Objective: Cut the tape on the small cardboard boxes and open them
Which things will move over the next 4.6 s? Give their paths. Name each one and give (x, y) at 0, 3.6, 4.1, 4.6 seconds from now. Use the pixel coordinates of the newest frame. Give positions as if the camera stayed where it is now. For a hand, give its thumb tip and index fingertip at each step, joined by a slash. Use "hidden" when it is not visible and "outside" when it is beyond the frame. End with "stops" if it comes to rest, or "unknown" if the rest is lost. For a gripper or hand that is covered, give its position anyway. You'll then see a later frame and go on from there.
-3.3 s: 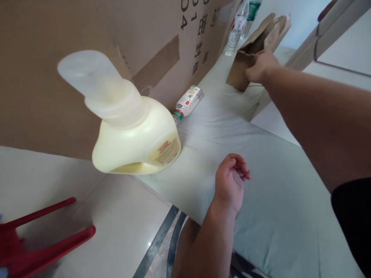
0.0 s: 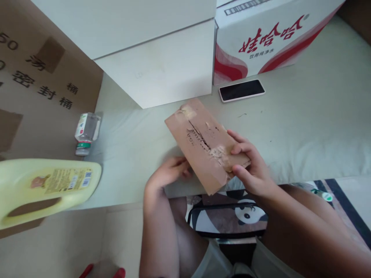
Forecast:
small brown cardboard box: (206, 144) (193, 156) (193, 160) (208, 141)
left hand: (188, 153)/(188, 158) (145, 142)/(149, 139) unknown
right hand: (233, 168)/(230, 156) (246, 153)/(243, 139) (235, 192)/(218, 152) (224, 174)/(229, 156)

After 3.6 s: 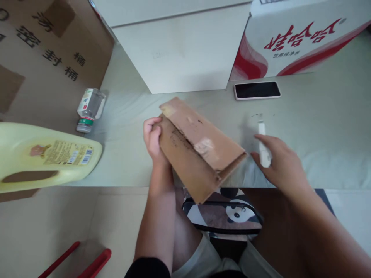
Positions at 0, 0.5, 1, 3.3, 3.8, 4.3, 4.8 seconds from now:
small brown cardboard box: (198, 148) (205, 149) (218, 134) (205, 121) outside outside hidden
white utility knife: (264, 145) hidden hidden hidden (242, 148) stops
right hand: (255, 151)/(253, 137) (248, 186)/(231, 146) (233, 169)/(238, 152) (263, 151)/(261, 153) outside unknown

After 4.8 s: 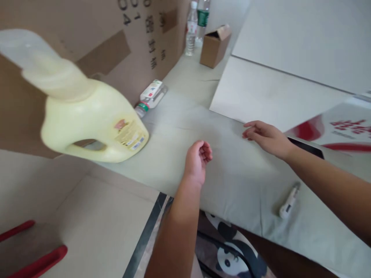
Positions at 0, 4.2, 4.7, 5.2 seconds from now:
left hand: (203, 141)/(207, 147) (249, 176)/(245, 164) stops

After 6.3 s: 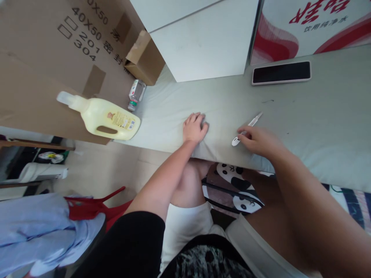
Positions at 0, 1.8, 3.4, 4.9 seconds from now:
small brown cardboard box: (145, 59) (145, 59) hidden (222, 122)
white utility knife: (246, 130) (148, 71) hidden (282, 113)
left hand: (205, 124)/(205, 117) (160, 107)/(161, 113) (159, 103)/(176, 98) (186, 105)/(191, 104)
right hand: (240, 137)/(237, 136) (148, 85)/(155, 89) unknown

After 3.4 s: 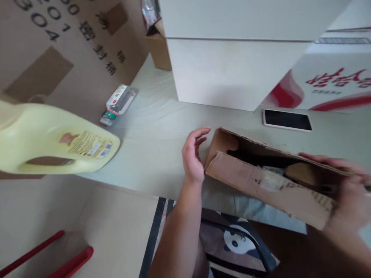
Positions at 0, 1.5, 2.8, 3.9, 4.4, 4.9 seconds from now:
left hand: (186, 141)/(206, 133) (221, 145)/(227, 144) stops

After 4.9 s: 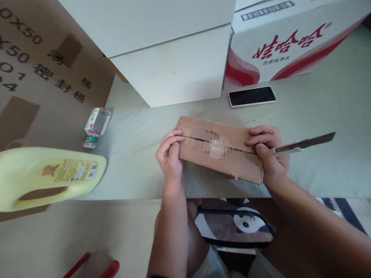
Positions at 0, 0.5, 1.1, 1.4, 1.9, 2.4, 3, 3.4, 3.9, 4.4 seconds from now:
small brown cardboard box: (220, 149) (219, 149) (201, 135) (207, 133) (213, 116) (225, 132) (209, 151) (208, 159) stops
white utility knife: (297, 146) (314, 147) (263, 134) (276, 137) (286, 141) (290, 140) (268, 151) (261, 148) (262, 146) (262, 145)
left hand: (175, 142)/(182, 140) (173, 142)/(179, 140) (153, 143)/(160, 140) (154, 141)/(159, 141) (174, 134)/(178, 146) (203, 166)/(207, 168) (171, 137)/(160, 126) (171, 138)/(164, 133) stops
right hand: (256, 143)/(247, 147) (270, 142)/(257, 139) (243, 137)/(235, 132) (249, 146)/(236, 136) (266, 143)/(253, 122) (271, 145)/(249, 136) (254, 158)/(234, 160) (243, 162)/(230, 164) stops

